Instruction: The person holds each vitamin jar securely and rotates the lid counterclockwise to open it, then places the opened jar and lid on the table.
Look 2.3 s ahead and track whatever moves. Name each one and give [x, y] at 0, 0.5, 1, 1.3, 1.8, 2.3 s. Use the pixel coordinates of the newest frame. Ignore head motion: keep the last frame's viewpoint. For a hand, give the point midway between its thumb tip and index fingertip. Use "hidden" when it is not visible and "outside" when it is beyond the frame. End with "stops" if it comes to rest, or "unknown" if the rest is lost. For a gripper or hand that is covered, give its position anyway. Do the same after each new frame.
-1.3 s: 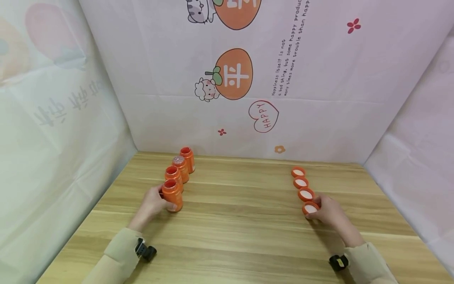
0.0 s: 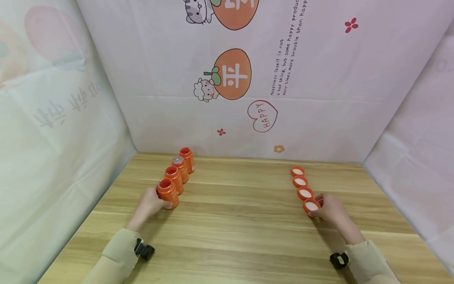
left hand: [173, 197] [171, 199] [168, 207] [173, 211] [182, 211] [193, 212]
right hand: [317, 208] [318, 209] [324, 219] [322, 220] [313, 223] [302, 222]

